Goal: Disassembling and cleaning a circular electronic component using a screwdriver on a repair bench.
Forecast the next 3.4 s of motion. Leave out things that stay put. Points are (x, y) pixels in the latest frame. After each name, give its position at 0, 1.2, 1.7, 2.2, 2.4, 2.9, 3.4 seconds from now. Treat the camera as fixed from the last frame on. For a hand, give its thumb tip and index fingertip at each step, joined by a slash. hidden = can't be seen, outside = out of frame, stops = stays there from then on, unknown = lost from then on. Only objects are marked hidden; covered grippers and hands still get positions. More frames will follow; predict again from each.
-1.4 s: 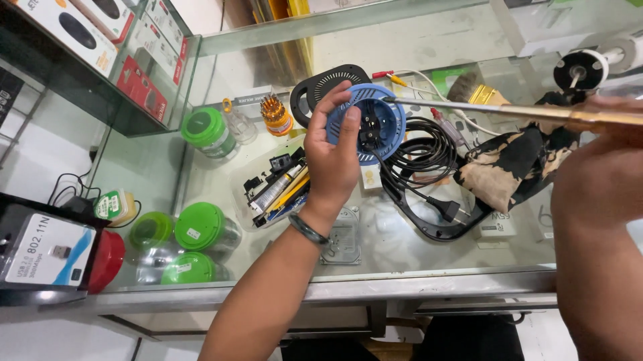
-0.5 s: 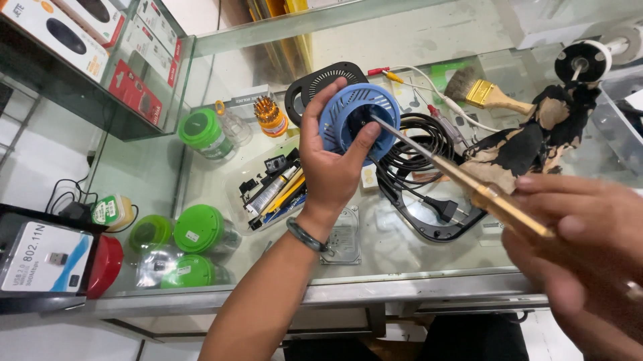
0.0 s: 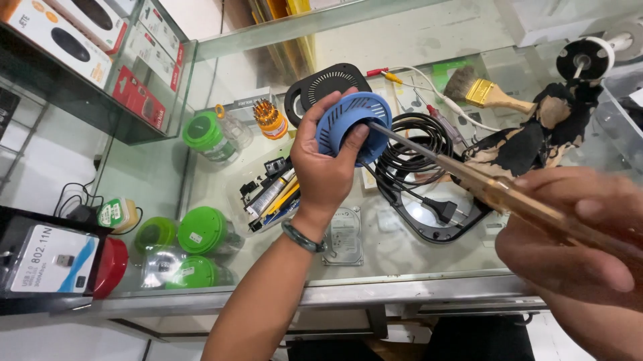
blue round slotted plastic housing: (355, 128) (368, 136) (369, 136) (354, 114) stops
long amber-handled screwdriver: (487, 188) (522, 184) (515, 190) (470, 180) (469, 184) (473, 183) (507, 180)
left hand: (365, 127)/(340, 97) (346, 121)/(348, 98) (345, 122)/(350, 99) (339, 115)/(343, 99) (346, 119)/(348, 102) (348, 122)/(353, 108) (335, 117)/(345, 97)
right hand: (570, 215)/(537, 226) (632, 231)/(587, 181) (625, 222)/(576, 195) (525, 209)/(562, 182) (513, 218)/(552, 192) (582, 203)/(569, 196) (579, 199)/(568, 229)

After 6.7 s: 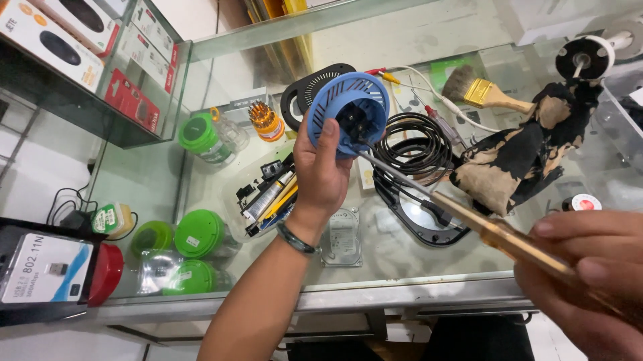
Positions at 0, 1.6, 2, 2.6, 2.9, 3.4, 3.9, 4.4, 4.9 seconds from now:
blue round slotted plastic housing: (350, 114) (353, 115) (356, 117) (325, 105) (320, 102) (332, 105) (300, 96) (248, 88) (250, 87)
long amber-handled screwdriver: (490, 230) (493, 216) (482, 213) (580, 91) (514, 78) (482, 97) (449, 106) (420, 147) (416, 149)
left hand: (331, 121)/(336, 97) (329, 118)/(338, 95) (337, 120)/(342, 95) (328, 123)/(292, 91) (323, 119)/(286, 86) (336, 130)/(299, 91) (304, 117)/(264, 84) (256, 108)/(210, 83) (259, 108)/(214, 84)
right hand: (525, 263)/(591, 254) (556, 268)/(583, 277) (529, 241)/(593, 244) outside (594, 34)/(609, 50) (505, 77)/(529, 87) (456, 128)/(470, 114) (451, 168)/(453, 138) (442, 168)/(445, 144)

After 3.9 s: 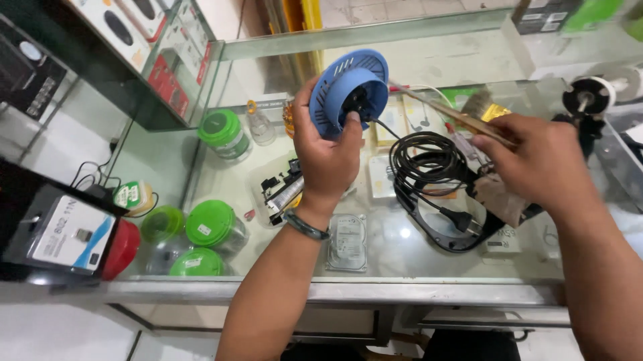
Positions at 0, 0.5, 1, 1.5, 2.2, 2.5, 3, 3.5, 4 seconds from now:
blue round slotted plastic housing: (350, 94) (300, 83) (302, 82) (304, 82) (303, 83) (301, 83) (307, 84) (313, 85) (322, 91)
long amber-handled screwdriver: (470, 122) (451, 150) (448, 151) (443, 150) (441, 152) (440, 152) (438, 152) (441, 154) (435, 160)
left hand: (349, 113)/(319, 80) (304, 101)/(268, 74) (306, 102)/(272, 75) (307, 103)/(272, 77) (306, 104)/(274, 77) (305, 104)/(270, 78) (309, 105)/(281, 74) (314, 107)/(289, 73) (320, 112)/(301, 78)
right hand: (476, 142)/(488, 131) (479, 170)/(482, 145) (472, 169)/(475, 149) (468, 170)/(475, 149) (467, 172)/(472, 150) (466, 175)/(471, 154) (460, 172)/(471, 150) (463, 169)/(474, 151) (463, 178)/(459, 177)

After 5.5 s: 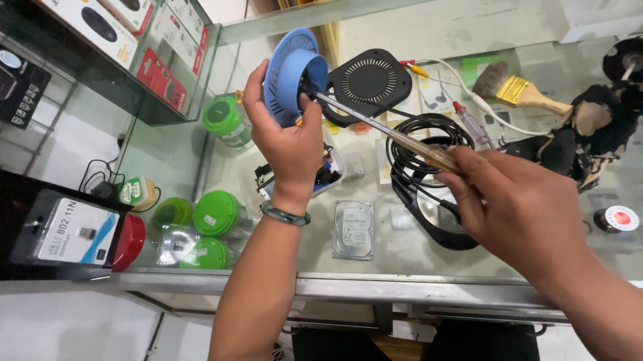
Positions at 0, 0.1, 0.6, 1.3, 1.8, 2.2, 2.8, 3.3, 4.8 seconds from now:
blue round slotted plastic housing: (295, 77) (300, 77) (318, 84) (311, 81) (317, 81) (315, 85) (311, 84) (316, 85) (335, 95)
long amber-handled screwdriver: (430, 153) (432, 157) (447, 161) (448, 145) (448, 149) (445, 150) (443, 146) (444, 149) (443, 171)
left hand: (301, 99)/(264, 66) (303, 100)/(269, 67) (319, 107)/(292, 69) (318, 99)/(280, 65) (315, 97)/(286, 71) (312, 96)/(286, 70) (310, 97)/(285, 72) (315, 99)/(292, 71) (332, 106)/(318, 75)
right hand: (447, 177)/(453, 156) (447, 175)/(456, 157) (458, 184)/(461, 175) (455, 171)/(458, 164) (459, 173)/(472, 152) (461, 174)/(470, 154) (462, 171)/(473, 155) (461, 170)/(472, 149) (449, 186)/(466, 210)

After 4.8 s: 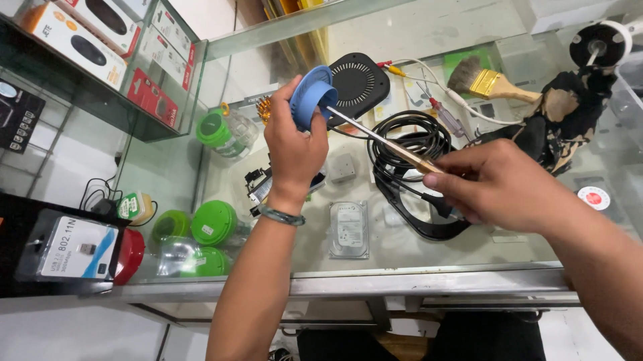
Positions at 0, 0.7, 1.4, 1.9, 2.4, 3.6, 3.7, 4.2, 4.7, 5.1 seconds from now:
blue round slotted plastic housing: (313, 98) (313, 94) (329, 90) (353, 117) (361, 136) (355, 154) (356, 156) (367, 168) (381, 185) (360, 167)
long amber-handled screwdriver: (417, 162) (411, 158) (486, 81) (456, 91) (474, 100) stops
coiled black power cord: (409, 147) (409, 147) (409, 147) (409, 147) (424, 141) (423, 138) (422, 139) (422, 137) (412, 137) (419, 134)
left hand: (312, 109)/(296, 80) (313, 109)/(299, 80) (305, 99)/(301, 60) (325, 111)/(335, 62) (327, 141)/(338, 94) (321, 165)/(342, 118) (323, 167)/(342, 120) (346, 197)/(354, 146) (373, 231)/(377, 186) (333, 194)/(343, 144)
right hand: (427, 178)/(446, 200) (429, 164)/(427, 174) (492, 85)/(510, 86) (457, 95)/(461, 80) (411, 164)/(410, 159) (425, 165)/(423, 161) (430, 163)/(426, 160) (417, 179)/(419, 168) (423, 174)/(419, 161) (420, 174)/(414, 160)

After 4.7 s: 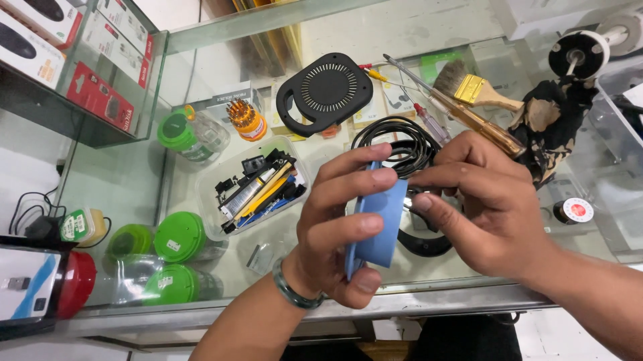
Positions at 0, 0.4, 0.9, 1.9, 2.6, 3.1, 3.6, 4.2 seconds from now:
blue round slotted plastic housing: (377, 219) (352, 200) (357, 187) (373, 203) (373, 199) (376, 203) (376, 209) (368, 203)
coiled black power cord: (398, 149) (405, 146) (417, 143) (406, 140) (410, 145) (408, 144) (407, 143) (404, 138)
left hand: (368, 273)/(373, 222) (321, 233)/(331, 172) (294, 184)/(347, 133) (332, 220)/(377, 164) (352, 224)/(381, 160) (354, 233)/(385, 171) (347, 235)/(382, 173) (330, 215)/(376, 160)
right hand: (415, 195)/(410, 180) (411, 194)/(404, 179) (411, 229)/(415, 199) (415, 218)/(411, 201) (413, 211)/(409, 185) (425, 213)/(419, 210) (424, 206)/(431, 202) (440, 214)/(413, 207)

